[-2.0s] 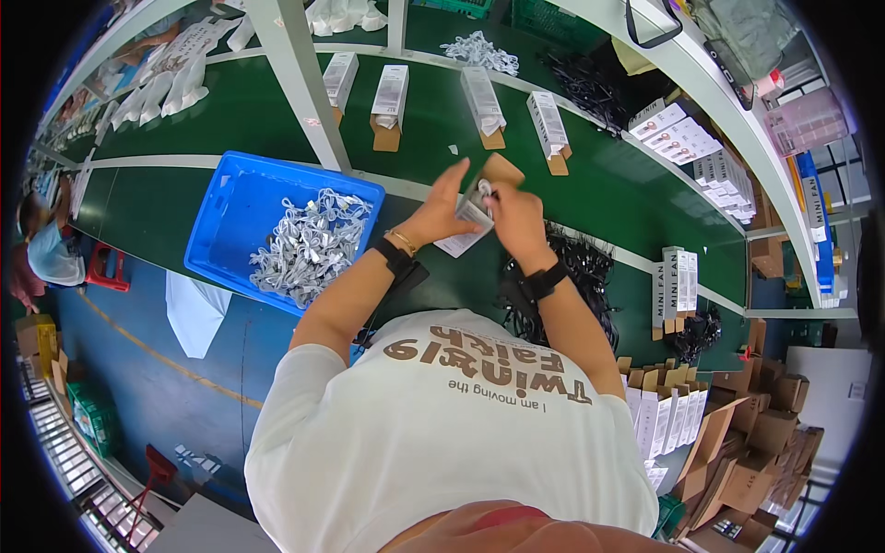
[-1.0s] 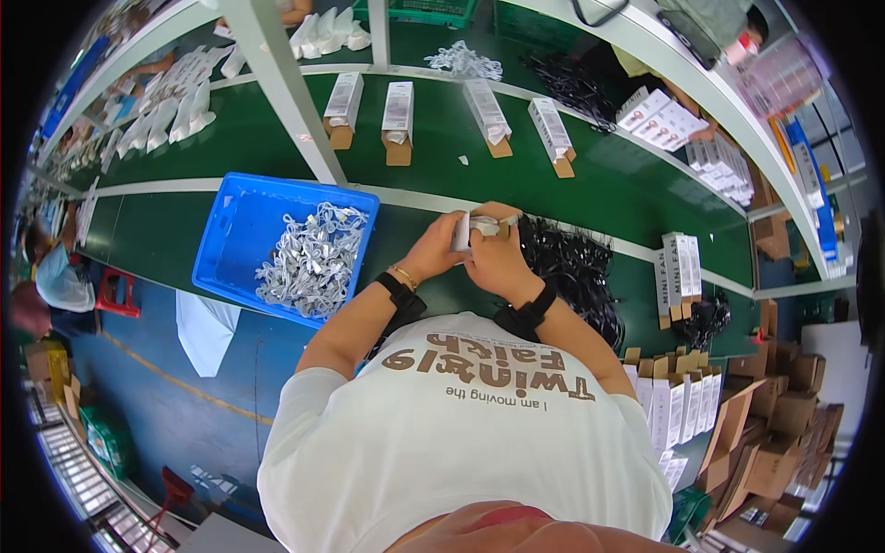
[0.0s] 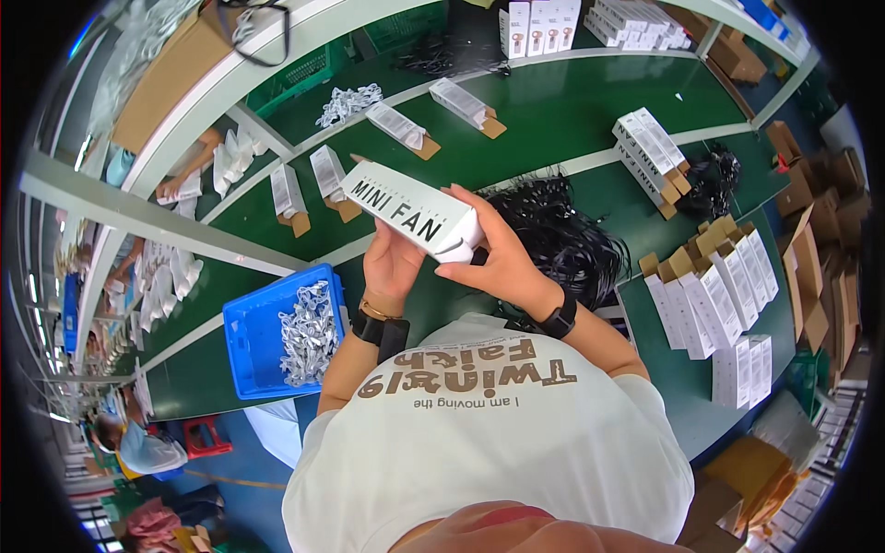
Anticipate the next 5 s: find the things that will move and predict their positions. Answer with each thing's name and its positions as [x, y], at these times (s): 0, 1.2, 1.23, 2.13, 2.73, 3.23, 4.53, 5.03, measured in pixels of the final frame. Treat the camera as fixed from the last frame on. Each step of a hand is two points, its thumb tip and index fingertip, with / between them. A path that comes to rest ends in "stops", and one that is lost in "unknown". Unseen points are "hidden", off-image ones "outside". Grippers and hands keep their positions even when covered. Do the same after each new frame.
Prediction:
white mini fan box: [408, 212] [436, 218] [436, 218] [419, 230] [403, 232] [628, 194] [686, 307] [689, 311]
left hand: [373, 219]/[396, 193] [416, 219]/[444, 206] [416, 220]/[445, 206] [416, 230]/[429, 215] [430, 255]/[393, 235] [541, 266]/[564, 229] [441, 254]/[434, 230] [374, 237]/[363, 224]
right hand: [442, 277]/[452, 187] [464, 273]/[455, 217] [465, 272]/[456, 217] [464, 266]/[459, 219] [481, 267]/[479, 226] [600, 222]/[649, 194] [693, 306]/[696, 284] [560, 212]/[560, 188]

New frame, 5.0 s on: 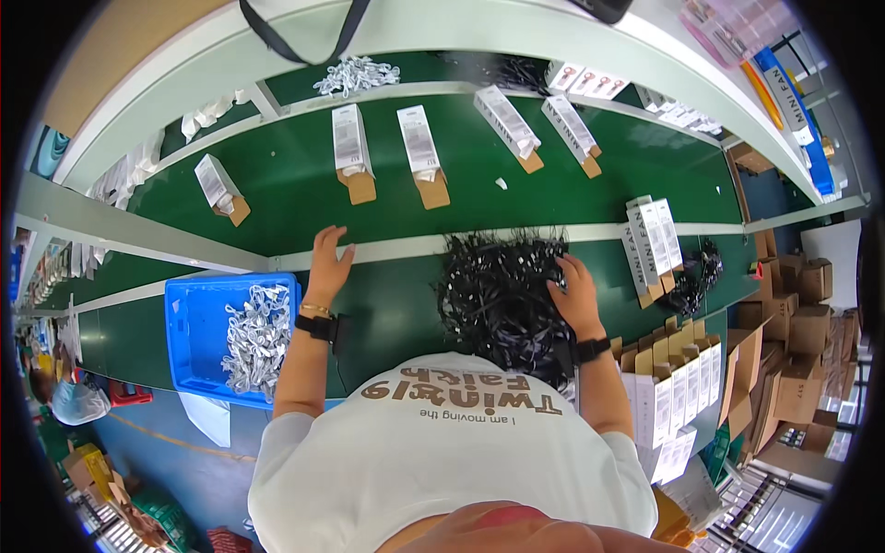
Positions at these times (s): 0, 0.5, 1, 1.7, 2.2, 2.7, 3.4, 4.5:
white mini fan box: [351, 144] [355, 182] hidden hidden [353, 196] [293, 272] [304, 282] [304, 282]
white mini fan box: [419, 145] [419, 145] hidden hidden [382, 186] [330, 270] [337, 275] [337, 275]
white mini fan box: [506, 123] [506, 123] hidden hidden [410, 187] [368, 273] [375, 270] [375, 270]
white mini fan box: [570, 130] hidden hidden [470, 201] [439, 197] [409, 266] stops
black lanyard: hidden hidden hidden hidden hidden hidden [518, 244] [520, 351]
left hand: [351, 249]/[342, 230] [341, 162]/[332, 151] [412, 185]/[411, 171] [400, 167]/[401, 159] [337, 185]/[333, 175] [332, 292]/[309, 271] [362, 343]/[362, 313] [447, 352]/[444, 365]
right hand: [555, 282]/[564, 259] [582, 151]/[590, 140] [506, 129]/[516, 118] [443, 215]/[429, 221] [436, 222]/[437, 210] [422, 287]/[424, 250] [511, 247]/[510, 243] [690, 359]/[688, 275]

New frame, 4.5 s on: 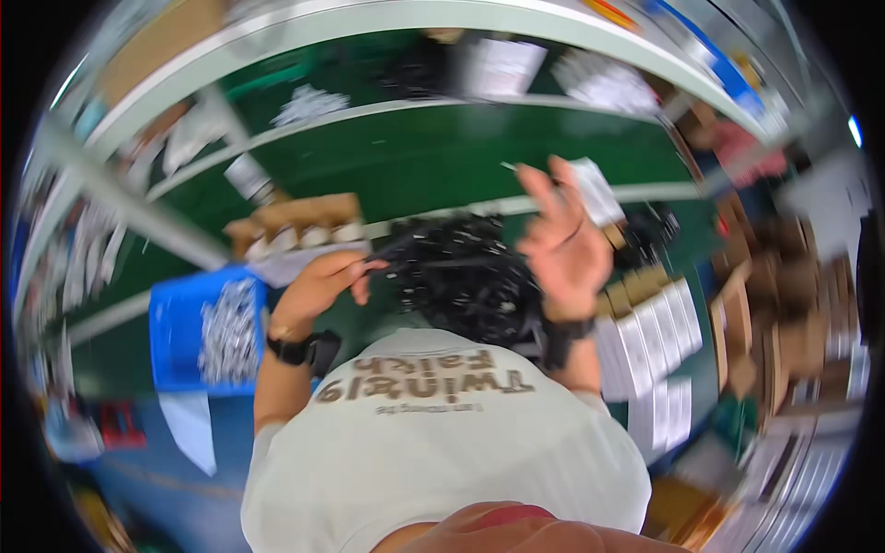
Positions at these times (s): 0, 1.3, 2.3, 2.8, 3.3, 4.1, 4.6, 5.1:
white mini fan box: [344, 232] [344, 232] [344, 232] [344, 232] [344, 232] [347, 242] [377, 242] [378, 240]
black lanyard: [415, 246] [366, 267] [365, 286] [330, 261] [355, 272] [348, 212] [376, 256] hidden
coiled white cable: hidden hidden [239, 330] [323, 251] [358, 278] [352, 206] hidden hidden
left hand: [363, 268]/[367, 287] [262, 298]/[261, 296] [239, 317]/[242, 324] [311, 268]/[304, 259] [342, 272]/[339, 269] [340, 249]/[341, 232] [382, 259]/[361, 215] [382, 271]/[364, 223]
right hand: [583, 219]/[563, 161] [378, 250]/[370, 251] [371, 288]/[363, 280] [329, 262]/[324, 258] [363, 271]/[361, 268] [342, 221]/[339, 202] [389, 265]/[385, 252] [384, 254]/[385, 256]

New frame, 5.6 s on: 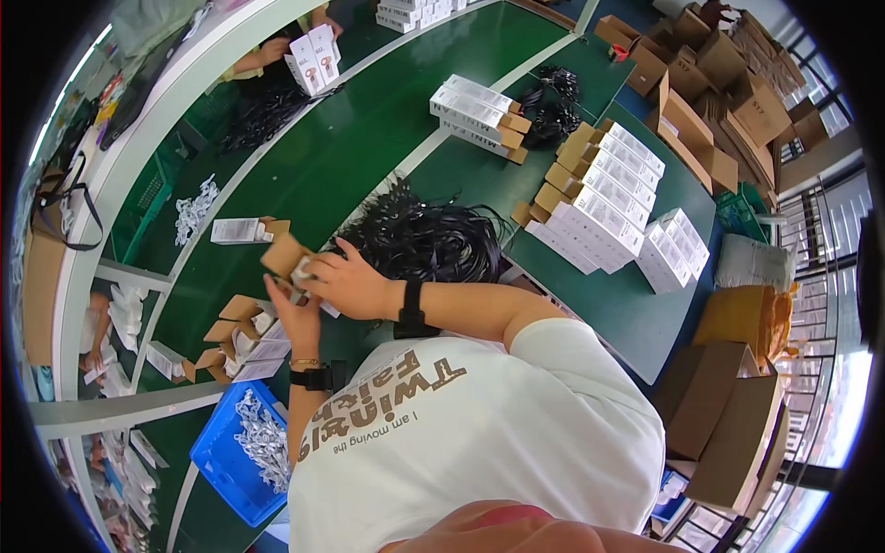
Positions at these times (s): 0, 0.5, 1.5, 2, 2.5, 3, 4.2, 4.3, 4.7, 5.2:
white mini fan box: [296, 272] [470, 128] [643, 146] [637, 151] stops
black lanyard: hidden hidden hidden hidden [367, 241] [329, 218] [141, 319] [152, 349] [197, 332] [242, 348]
left hand: [318, 287]/[271, 269] [372, 266]/[356, 235] [349, 304]/[337, 292] [324, 350]/[315, 337] [340, 272]/[326, 246] [348, 253]/[322, 217] [78, 392]/[74, 375] [106, 410]/[103, 393] [190, 394]/[186, 381] [280, 363]/[284, 318]
right hand: [336, 302]/[320, 280] [483, 171]/[509, 114] [587, 131]/[583, 107] [435, 224]/[431, 224] [384, 244]/[369, 238] [330, 209]/[302, 217] [186, 294]/[199, 299] [179, 312]/[191, 315] [187, 314]/[195, 317] [193, 298]/[202, 317]

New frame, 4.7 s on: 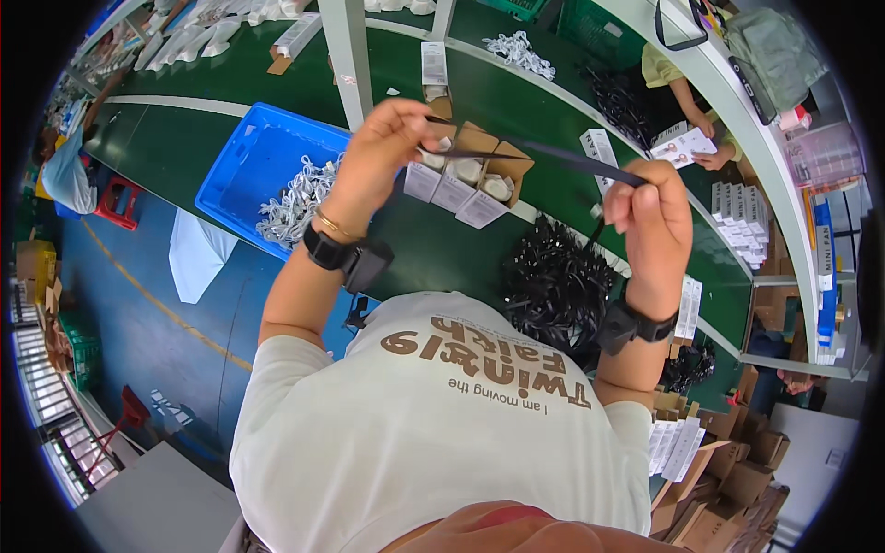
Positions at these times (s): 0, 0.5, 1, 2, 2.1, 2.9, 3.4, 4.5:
white mini fan box: [492, 192] [492, 192] [492, 192] [492, 192] [492, 192] [492, 192] [492, 192] [526, 222]
black lanyard: [560, 156] [540, 209] [562, 178] [537, 243] [535, 244] [495, 250] [541, 239] [510, 229]
coiled white cable: hidden hidden hidden [355, 179] [355, 169] [493, 240] [531, 258] [510, 226]
left hand: [429, 121]/[437, 112] [533, 256]/[562, 242] [490, 228]/[502, 201] [368, 182]/[363, 184] [369, 178]/[364, 179] [482, 234]/[481, 225] [509, 270]/[507, 273] [507, 233]/[527, 183]
right hand: [610, 165]/[597, 168] [613, 164]/[591, 172] [635, 201]/[616, 202] [547, 244]/[541, 234] [545, 248]/[539, 238] [512, 255]/[508, 246] [523, 237]/[515, 231] [522, 242]/[514, 229]

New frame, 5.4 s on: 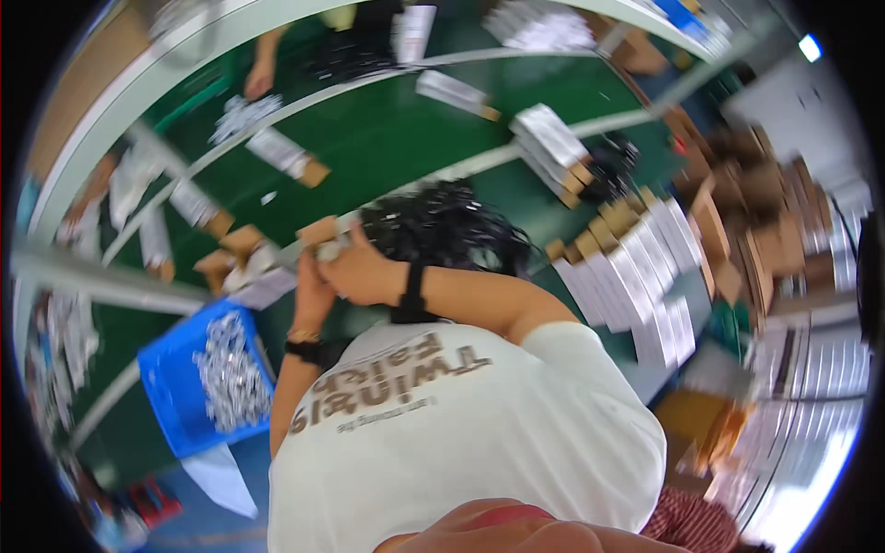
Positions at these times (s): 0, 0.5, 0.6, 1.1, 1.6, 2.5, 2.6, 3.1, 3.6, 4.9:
white mini fan box: [326, 249] [375, 241] [374, 231] [564, 183] [674, 237] [668, 252] [668, 252] hidden hidden hidden
black lanyard: hidden hidden hidden hidden hidden [348, 225] [335, 202] [437, 156] [440, 99] hidden
left hand: [340, 268]/[318, 241] [359, 259]/[339, 228] [356, 248]/[334, 219] [378, 298]/[383, 275] [335, 339]/[329, 324] [323, 216]/[324, 211] [273, 203]/[272, 193] [449, 206]/[457, 221] [306, 164]/[320, 164] [257, 330]/[257, 327]
right hand: [337, 277]/[332, 267] [369, 280]/[356, 259] [360, 265]/[350, 230] [563, 223]/[599, 177] [660, 248]/[673, 217] [378, 265]/[363, 258] [389, 213]/[375, 209] [437, 55]/outside [608, 32]/[582, 16] [355, 221]/[339, 234]

